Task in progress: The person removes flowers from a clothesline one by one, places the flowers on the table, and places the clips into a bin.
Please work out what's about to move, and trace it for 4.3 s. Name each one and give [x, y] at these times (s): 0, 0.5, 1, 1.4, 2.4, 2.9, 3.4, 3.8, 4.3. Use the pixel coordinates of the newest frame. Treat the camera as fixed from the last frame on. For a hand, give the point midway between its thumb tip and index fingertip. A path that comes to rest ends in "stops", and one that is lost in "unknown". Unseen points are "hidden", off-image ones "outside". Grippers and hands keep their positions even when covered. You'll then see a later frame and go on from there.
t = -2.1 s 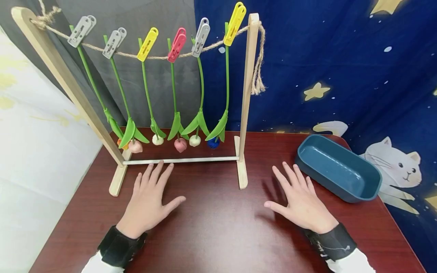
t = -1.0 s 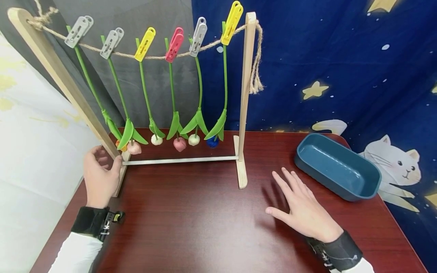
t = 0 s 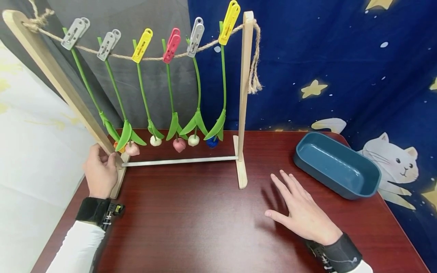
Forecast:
wooden clothesline rack: [180, 161] [179, 160] [191, 161] [200, 162] [196, 162] [191, 163] stops
orange-yellow tulip: [99, 110] [102, 108] [119, 110] [135, 108] [133, 109] [126, 108] [126, 108] [126, 108] [127, 104]
pale pink tulip: [123, 110] [125, 108] [142, 110] [156, 108] [157, 109] [153, 109] stops
white tulip: [146, 107] [148, 106] [166, 108] [181, 106] [182, 106] [178, 107] stops
deep pink tulip: [173, 108] [174, 108] [192, 109] [205, 109] [204, 109] [200, 110] stops
gray clothespin: [75, 33] [78, 34] [105, 34] [125, 34] stops
gray clothespin: [109, 45] [111, 45] [135, 45] [153, 45] [147, 44] [128, 45] stops
yellow clothespin: [142, 46] [145, 46] [169, 46] [187, 47] [186, 47] [177, 47] [177, 47] [177, 47] hidden
red clothespin: [171, 46] [176, 46] [200, 47] [219, 48] [223, 48] [220, 49] stops
left hand: [112, 149] [113, 148] [128, 148] [138, 146] [139, 146] [129, 142] [127, 122] [129, 95] [132, 85]

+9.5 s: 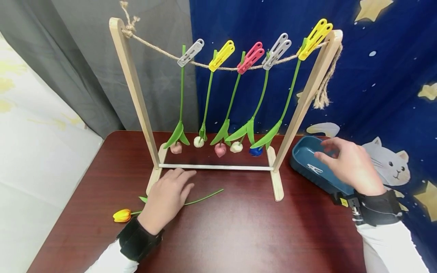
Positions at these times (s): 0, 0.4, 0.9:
left hand: [198, 180] [188, 150] [180, 120]
right hand: [321, 150] [304, 130] [261, 80]

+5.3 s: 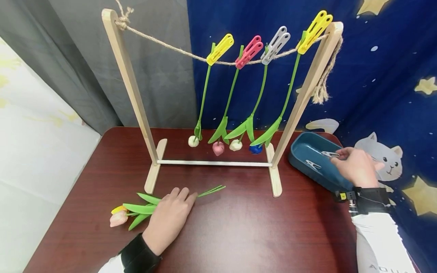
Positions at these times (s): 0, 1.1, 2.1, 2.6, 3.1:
gray clothespin: [330, 155] [327, 173] [330, 176] stops
left hand: [194, 199] [192, 203] [194, 169] [196, 135] [204, 99]
right hand: [339, 156] [338, 178] [337, 138] [305, 95] [245, 40]

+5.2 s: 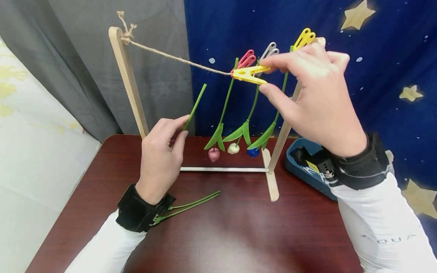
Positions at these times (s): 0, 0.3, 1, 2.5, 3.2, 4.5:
white tulip: [179, 136] [172, 146] [164, 189] [166, 213] [166, 214] [171, 217]
yellow clothespin: [250, 74] [274, 99] [319, 133] [329, 176] stops
left hand: [192, 124] [188, 136] [187, 177] [195, 209] [195, 209] [209, 132]
right hand: [266, 74] [288, 102] [330, 137] [340, 181] [339, 170] [305, 88]

